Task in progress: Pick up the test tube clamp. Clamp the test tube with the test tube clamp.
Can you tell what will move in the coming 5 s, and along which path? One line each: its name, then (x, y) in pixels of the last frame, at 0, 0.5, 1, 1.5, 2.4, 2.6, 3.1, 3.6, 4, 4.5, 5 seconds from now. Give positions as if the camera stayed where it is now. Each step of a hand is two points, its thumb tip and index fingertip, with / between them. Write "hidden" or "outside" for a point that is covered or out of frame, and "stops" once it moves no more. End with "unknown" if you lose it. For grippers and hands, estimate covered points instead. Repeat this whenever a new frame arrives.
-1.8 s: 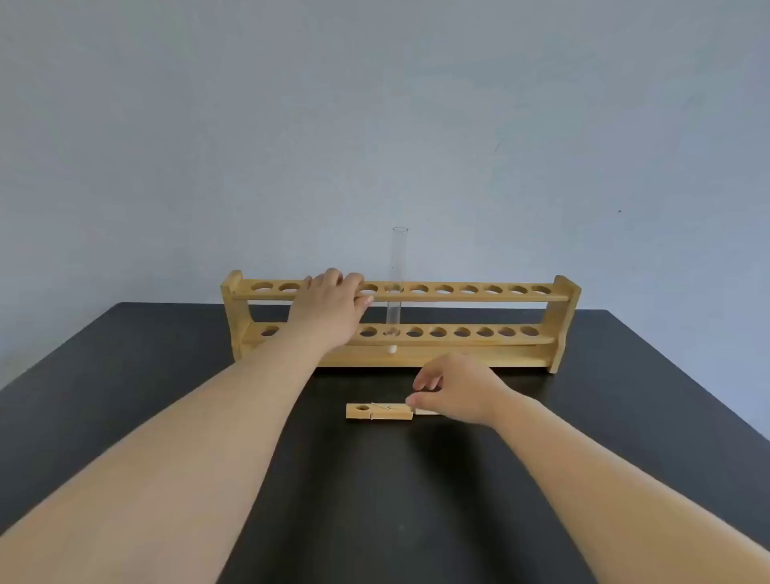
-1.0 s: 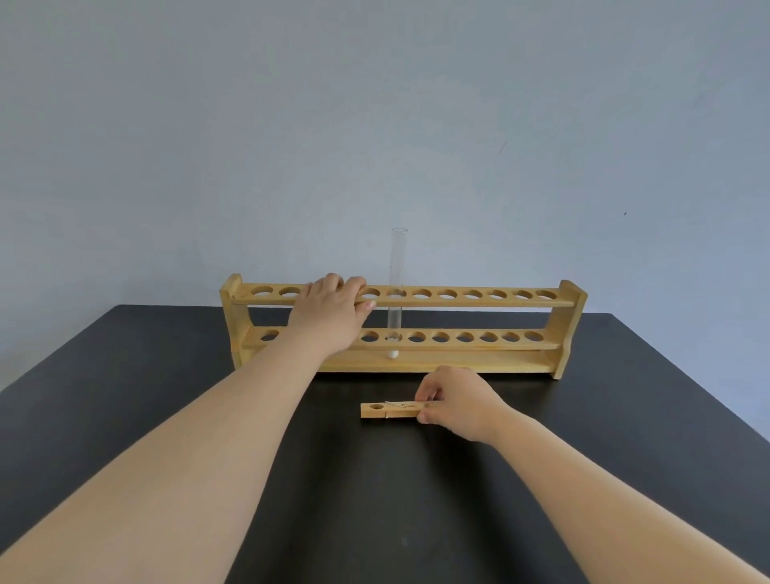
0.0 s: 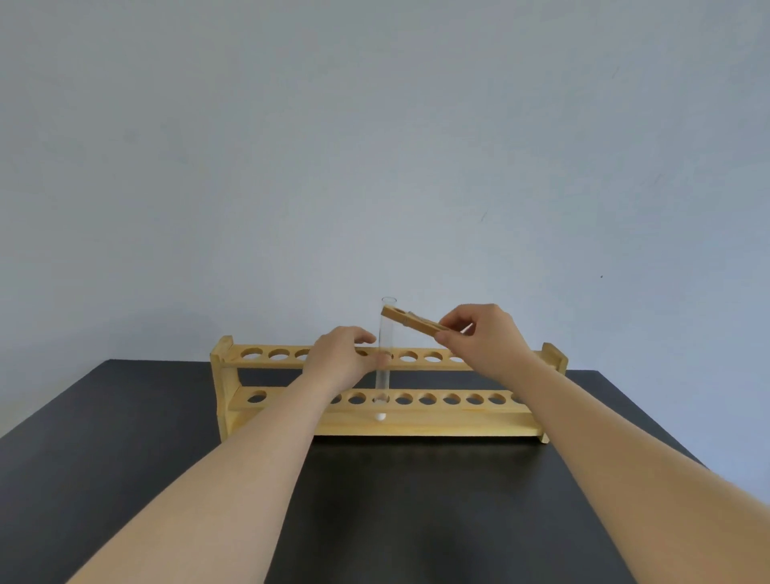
wooden test tube clamp: (420, 323) (413, 289) (412, 299) (408, 324) (403, 352) (400, 353) (406, 351) (409, 343) (414, 321) (419, 300) (443, 281)
glass test tube: (385, 359) (385, 359) (385, 359) (385, 359) (385, 359) (385, 359) (385, 359) (386, 345) (390, 326) (394, 307) (417, 287)
left hand: (391, 352)/(375, 335) (392, 349)/(386, 347) (392, 349)/(389, 348) (394, 349)/(381, 340) (398, 357)/(379, 341) (395, 367)/(381, 344) (388, 370)/(381, 345) (389, 369)/(375, 340) (389, 342)/(380, 327) (392, 314)/(386, 311) (412, 295)/(408, 293)
right hand: (436, 329)/(434, 331) (434, 291)/(433, 297) (437, 296)/(434, 306) (432, 321)/(429, 330) (424, 348)/(423, 354) (421, 347)/(418, 352) (430, 348)/(428, 349) (434, 338)/(430, 343) (437, 317)/(435, 323) (445, 297)/(442, 304) (468, 280)/(466, 287)

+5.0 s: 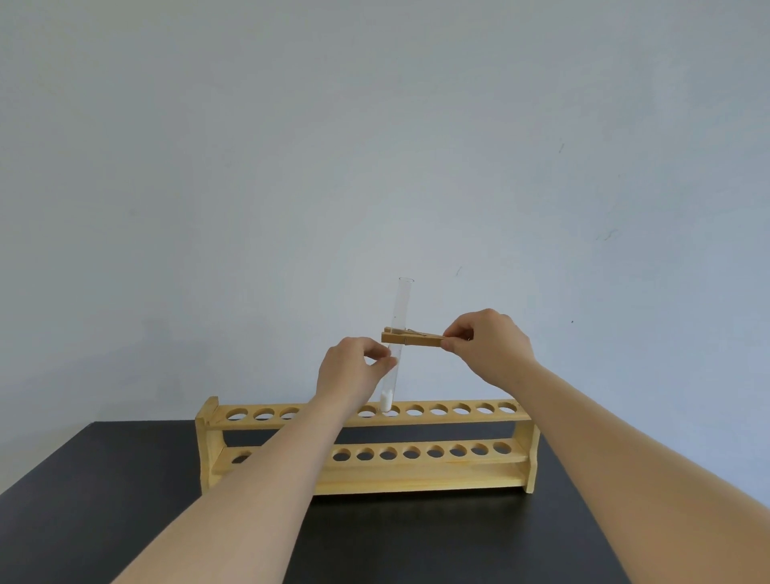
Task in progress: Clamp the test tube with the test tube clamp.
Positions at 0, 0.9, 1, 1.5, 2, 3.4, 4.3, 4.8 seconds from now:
wooden test tube clamp: (420, 338) (444, 358) (441, 361) (440, 377) (438, 395) (440, 403) (441, 391) (442, 366)
glass test tube: (396, 344) (421, 364) (419, 368) (418, 384) (417, 399) (417, 412) stops
left hand: (393, 351)/(390, 348) (421, 376)/(414, 369) (419, 379)/(412, 374) (421, 397)/(405, 387) (423, 405)/(411, 402) stops
right hand: (444, 335)/(442, 342) (467, 353)/(466, 361) (465, 357)/(464, 365) (464, 373)/(461, 379) (462, 392)/(460, 397) (470, 399)/(464, 407) (469, 390)/(464, 397) (471, 366)/(468, 374)

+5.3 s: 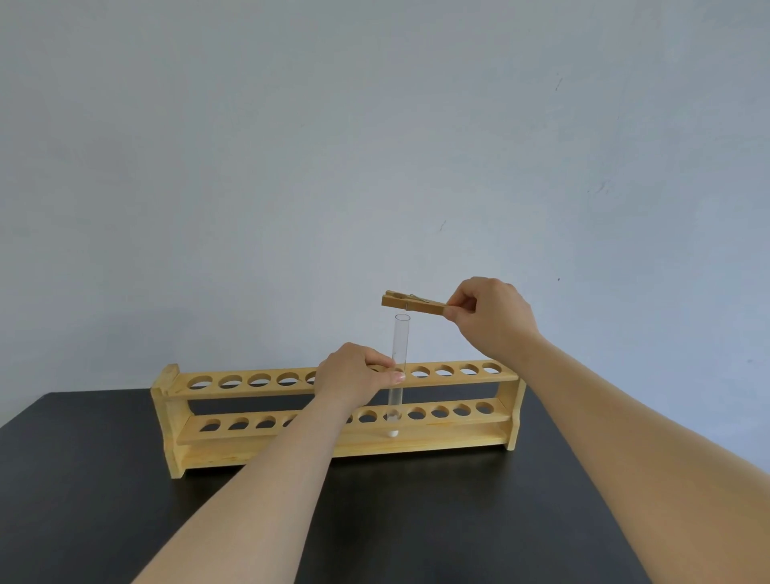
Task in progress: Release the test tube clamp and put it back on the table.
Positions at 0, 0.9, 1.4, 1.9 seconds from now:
wooden test tube clamp: (420, 305) (383, 346) (354, 467) (345, 502)
left hand: (404, 369)/(396, 362) (357, 358)/(347, 339) (329, 465)/(317, 447) (322, 505)/(315, 491)
right hand: (448, 307)/(447, 313) (408, 353)/(407, 355) (371, 464)/(370, 456) (363, 494)/(359, 479)

